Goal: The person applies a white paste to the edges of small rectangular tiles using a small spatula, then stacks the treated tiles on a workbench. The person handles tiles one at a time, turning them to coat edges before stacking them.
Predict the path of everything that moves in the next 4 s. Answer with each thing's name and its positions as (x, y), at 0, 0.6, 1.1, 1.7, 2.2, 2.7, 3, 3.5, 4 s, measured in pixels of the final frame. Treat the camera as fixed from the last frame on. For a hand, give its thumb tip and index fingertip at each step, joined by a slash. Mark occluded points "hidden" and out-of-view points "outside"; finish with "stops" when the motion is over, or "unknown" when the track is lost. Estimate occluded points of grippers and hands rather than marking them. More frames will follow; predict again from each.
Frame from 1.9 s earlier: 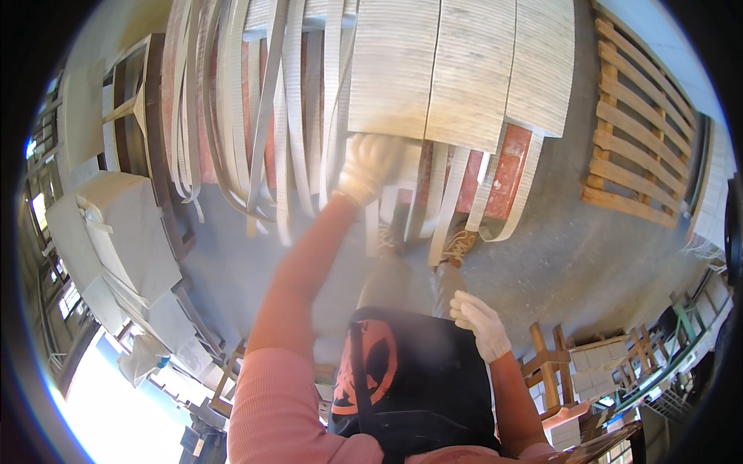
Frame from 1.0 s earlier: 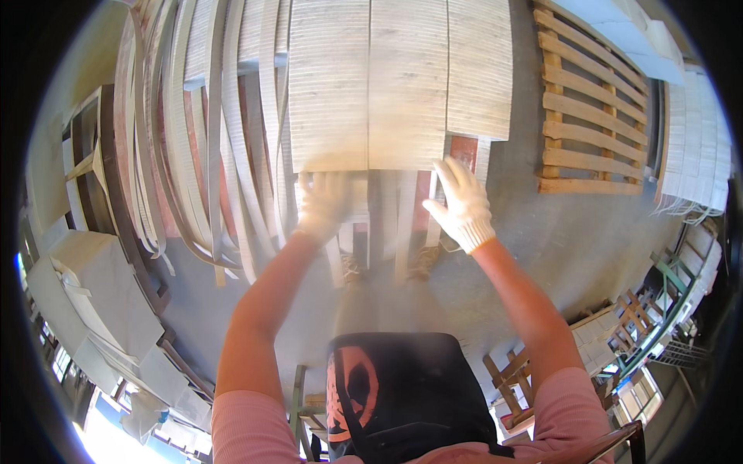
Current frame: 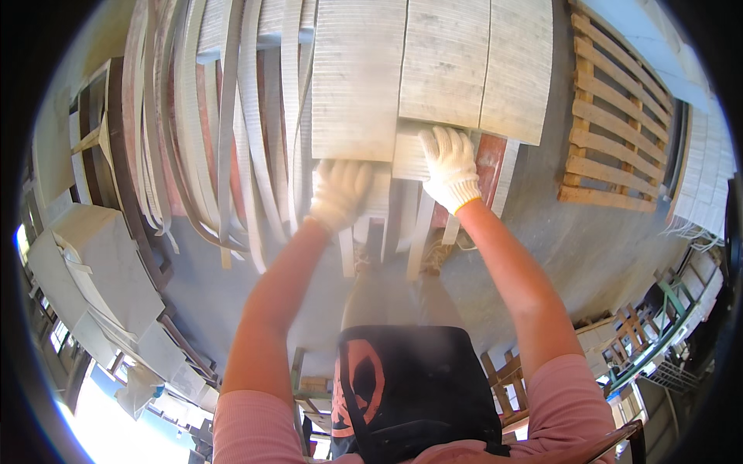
stack of white marble tiles: (353, 189) (355, 188) (316, 368) outside (579, 451) (629, 402) (621, 402) (544, 456) outside
stack of white marble tiles: (432, 155) (429, 161) (514, 346) (451, 430) (415, 419) (439, 422) (457, 409) (476, 394) (516, 411)
left hand: (353, 199)/(365, 166) (360, 211)/(360, 165) (322, 386)/(300, 332) outside/(448, 396) (583, 454)/(588, 408) (631, 397)/(623, 378) (624, 396)/(615, 385) (551, 450)/(543, 441) outside
right hand: (430, 163)/(424, 131) (435, 178)/(428, 141) (498, 368)/(523, 334) (436, 441)/(458, 426) (405, 427)/(410, 416) (437, 430)/(427, 422) (470, 417)/(442, 408) (502, 404)/(465, 391) (530, 418)/(512, 411)

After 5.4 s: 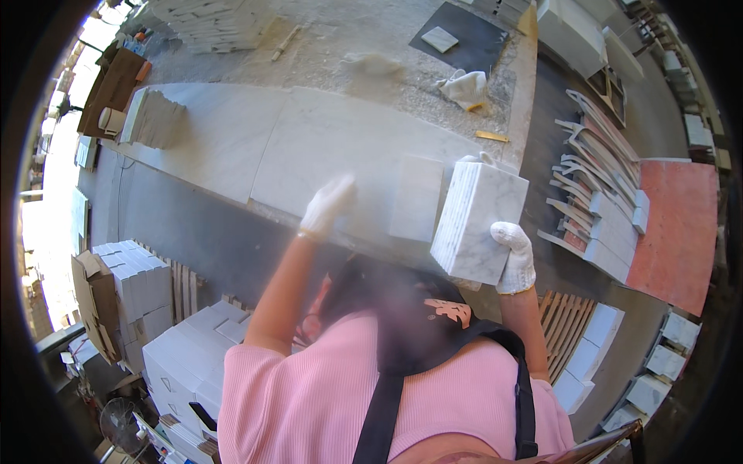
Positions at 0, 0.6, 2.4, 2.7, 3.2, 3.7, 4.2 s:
stack of white marble tiles: (478, 223) (424, 199) stops
white marble tile: hidden hidden (420, 200) (420, 200) (362, 177) (308, 180) (296, 179)
left hand: (348, 180)/(353, 180) (370, 184)/(373, 172) (370, 211)/(377, 197) (375, 210)/(386, 199) (341, 206)/(355, 198) (307, 210)/(317, 191) (283, 201)/(285, 183)
right hand: (499, 233)/(476, 200) (435, 193)/(430, 189) (436, 266)/(457, 219) (436, 266)/(443, 229) (458, 257)/(470, 222) (468, 260)/(478, 225) (466, 262)/(476, 229)

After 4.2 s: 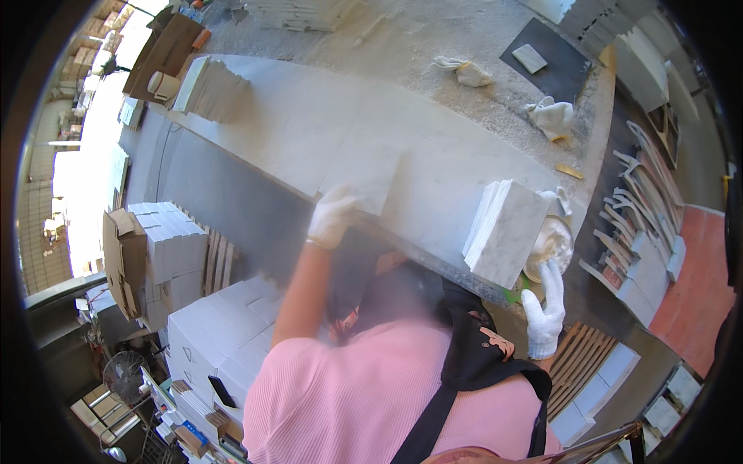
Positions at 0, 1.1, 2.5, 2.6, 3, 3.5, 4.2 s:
white marble tile: (371, 180) (358, 159) (358, 159) hidden hidden hidden hidden
white marble tile: (512, 234) (512, 234) (409, 167) (352, 150) (309, 149) (319, 153) (319, 153)
left hand: (354, 200)/(355, 180) (514, 247)/(533, 200) (379, 189)/(385, 185) (328, 168)/(333, 162) (291, 162)/(286, 153) (514, 222)/(536, 180) (440, 249)/(444, 221)
right hand: (527, 294)/(544, 265) (538, 294)/(551, 268) (515, 294)/(521, 268) (526, 294)/(530, 270) (530, 283)/(535, 261) (528, 281)/(535, 259) (518, 288)/(523, 266)

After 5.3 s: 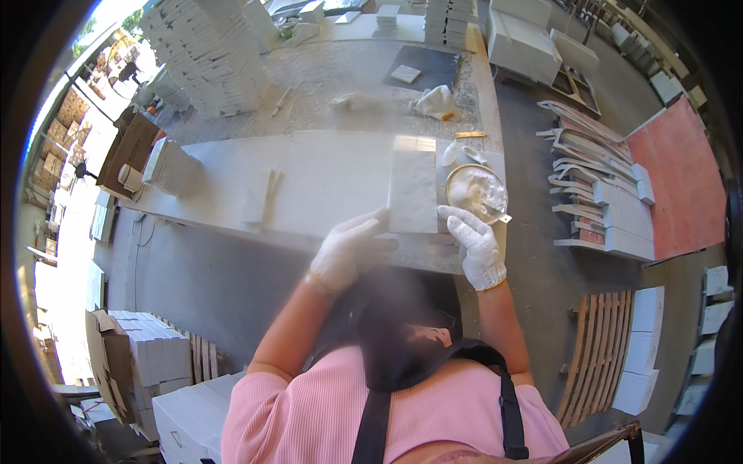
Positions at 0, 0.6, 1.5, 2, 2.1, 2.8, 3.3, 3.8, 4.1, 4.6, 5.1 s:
white marble tile: (413, 184) (430, 224) (484, 275) (497, 286) (497, 286) (451, 280) (257, 195) (259, 200) (255, 203) (262, 193) (262, 193)
left hand: (372, 223)/(385, 215) (399, 241)/(419, 233) (460, 270)/(476, 276) (466, 286)/(488, 282) (467, 291)/(488, 284) (440, 280)/(453, 270) (250, 181)/(246, 173) (274, 184)/(260, 169) (279, 191)/(272, 171) (350, 165)/(349, 142) (427, 234)/(442, 199)
right hand: (450, 221)/(439, 210) (451, 261)/(459, 248) (500, 293)/(491, 287) (516, 286)/(504, 285) (518, 280)/(503, 284) (512, 291)/(480, 295) (509, 278)/(486, 277) (505, 274)/(485, 273) (497, 284)/(480, 282) (462, 224)/(455, 213) (478, 237)/(467, 229)

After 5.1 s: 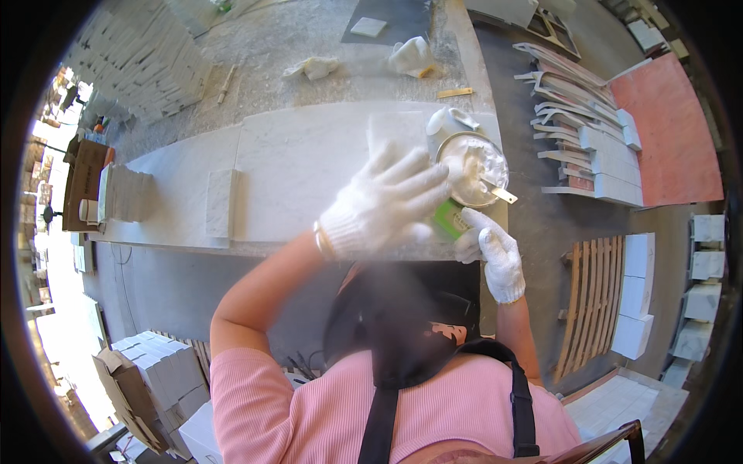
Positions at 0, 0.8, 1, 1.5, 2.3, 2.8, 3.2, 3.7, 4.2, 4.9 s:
white marble tile: (397, 154) (401, 183) (405, 218) (425, 228) (445, 262) (462, 272) (482, 266) (479, 265) (470, 269) (445, 275)
left hand: (423, 232)/(437, 188) (365, 248)/(368, 222) (358, 251)/(376, 253) (418, 268)/(422, 270) (410, 266)/(415, 272) (424, 244)/(432, 244) (433, 263)/(449, 238) (426, 262)/(445, 242) (412, 274)/(415, 247) (435, 266)/(431, 252)
right hand: (483, 228)/(467, 212) (444, 255)/(436, 217) (457, 247)/(433, 228) (443, 267)/(441, 247) (475, 290)/(469, 264) (503, 285)/(489, 257) (519, 278)/(504, 250) (516, 278)/(505, 252) (490, 279)/(482, 257) (526, 189)/(519, 181)

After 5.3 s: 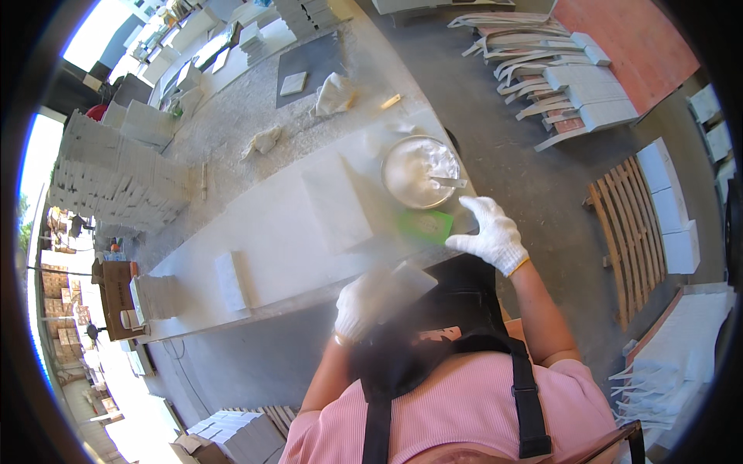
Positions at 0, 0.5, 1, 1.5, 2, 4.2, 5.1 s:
white marble tile: (395, 295) (398, 294) (412, 289) (412, 273) (417, 261) (407, 268) (428, 244)
small green box: (425, 225) (476, 235) (414, 110) (409, 120) stops
small metal spatula: (447, 181) (447, 181) (447, 181) (447, 181) (455, 194) (447, 163) (453, 186)
left hand: (394, 286)/(387, 269) (391, 287)/(384, 273) (404, 284)/(406, 268) (408, 266)/(402, 257) (418, 252)/(412, 241) (404, 261)/(399, 248) (423, 230)/(418, 228)
right hand: (453, 243)/(466, 200) (495, 258)/(491, 217) (421, 129)/(432, 103) (456, 167)/(451, 157) (457, 173)/(452, 164) (464, 165)/(460, 162) (462, 186)/(458, 181)

